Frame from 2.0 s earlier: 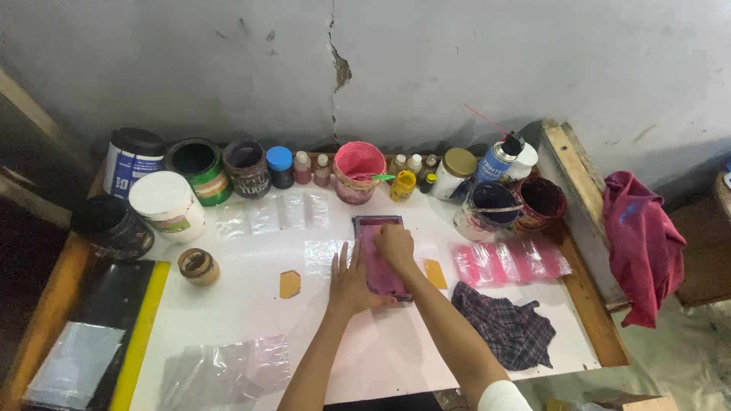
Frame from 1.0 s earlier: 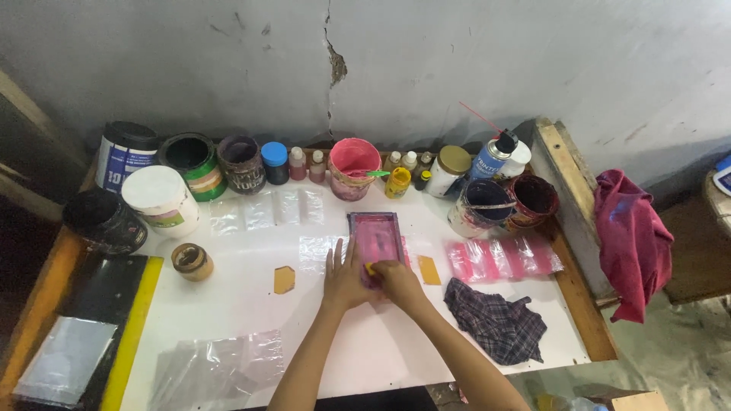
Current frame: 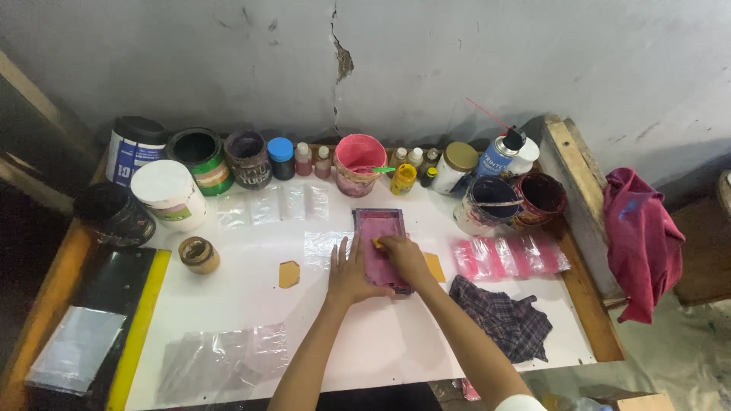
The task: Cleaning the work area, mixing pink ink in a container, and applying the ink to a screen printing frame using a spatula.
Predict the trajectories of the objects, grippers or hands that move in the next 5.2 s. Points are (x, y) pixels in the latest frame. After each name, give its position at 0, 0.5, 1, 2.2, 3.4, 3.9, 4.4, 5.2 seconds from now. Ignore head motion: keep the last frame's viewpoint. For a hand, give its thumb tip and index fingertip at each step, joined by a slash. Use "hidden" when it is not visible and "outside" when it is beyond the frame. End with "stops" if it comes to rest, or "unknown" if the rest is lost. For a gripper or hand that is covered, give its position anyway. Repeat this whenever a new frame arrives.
small yellow squeegee spatula: (378, 243) (380, 275) (378, 242) (373, 228) (378, 250) (377, 234) (388, 282) (393, 271)
right hand: (382, 246)/(376, 243) (384, 276)/(381, 272) (379, 246)/(381, 248) (371, 228)/(375, 232) (385, 250)/(378, 248) (382, 238)/(375, 234) (391, 285)/(383, 280) (393, 271)/(387, 265)

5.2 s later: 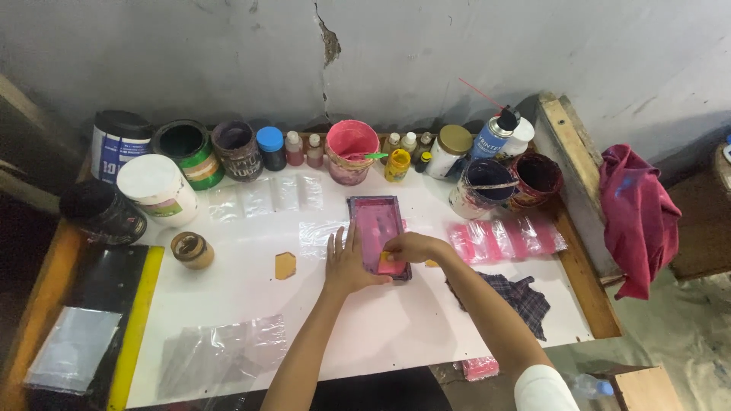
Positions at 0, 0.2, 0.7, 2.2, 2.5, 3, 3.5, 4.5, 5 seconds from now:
small yellow squeegee spatula: (389, 259) (388, 241) (373, 228) (371, 225) (370, 247) (374, 225) (376, 226) (387, 240) (376, 227)
right hand: (389, 259)/(383, 253) (387, 241)/(390, 238) (367, 237)/(369, 240) (379, 226)/(370, 223) (381, 250)/(373, 248) (383, 225)/(376, 224) (383, 231)/(374, 225) (386, 244)/(389, 248) (371, 238)/(375, 241)

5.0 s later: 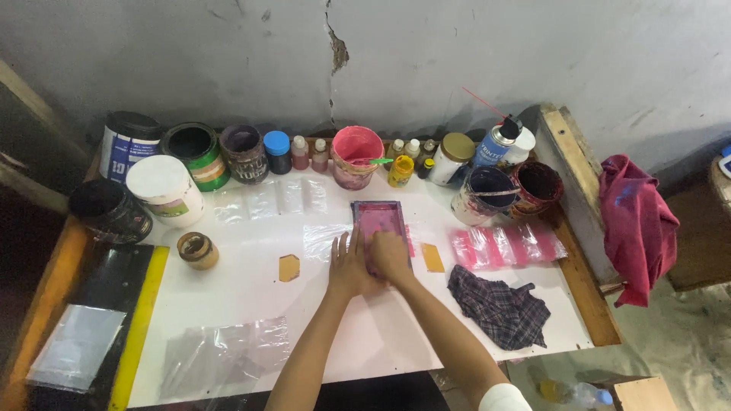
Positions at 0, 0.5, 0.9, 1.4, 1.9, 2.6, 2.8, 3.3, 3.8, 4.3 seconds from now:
small yellow squeegee spatula: (378, 234) (377, 222) (373, 217) (372, 243) (377, 271) (379, 239) (381, 256) (380, 258) (386, 272) (374, 235)
right hand: (373, 244)/(377, 247) (375, 221)/(384, 229) (374, 213)/(373, 215) (380, 248)/(373, 245) (378, 273)/(377, 268) (387, 243)/(377, 239) (391, 260)/(381, 256) (392, 264)/(382, 261) (387, 273)/(382, 272) (373, 245)/(374, 246)

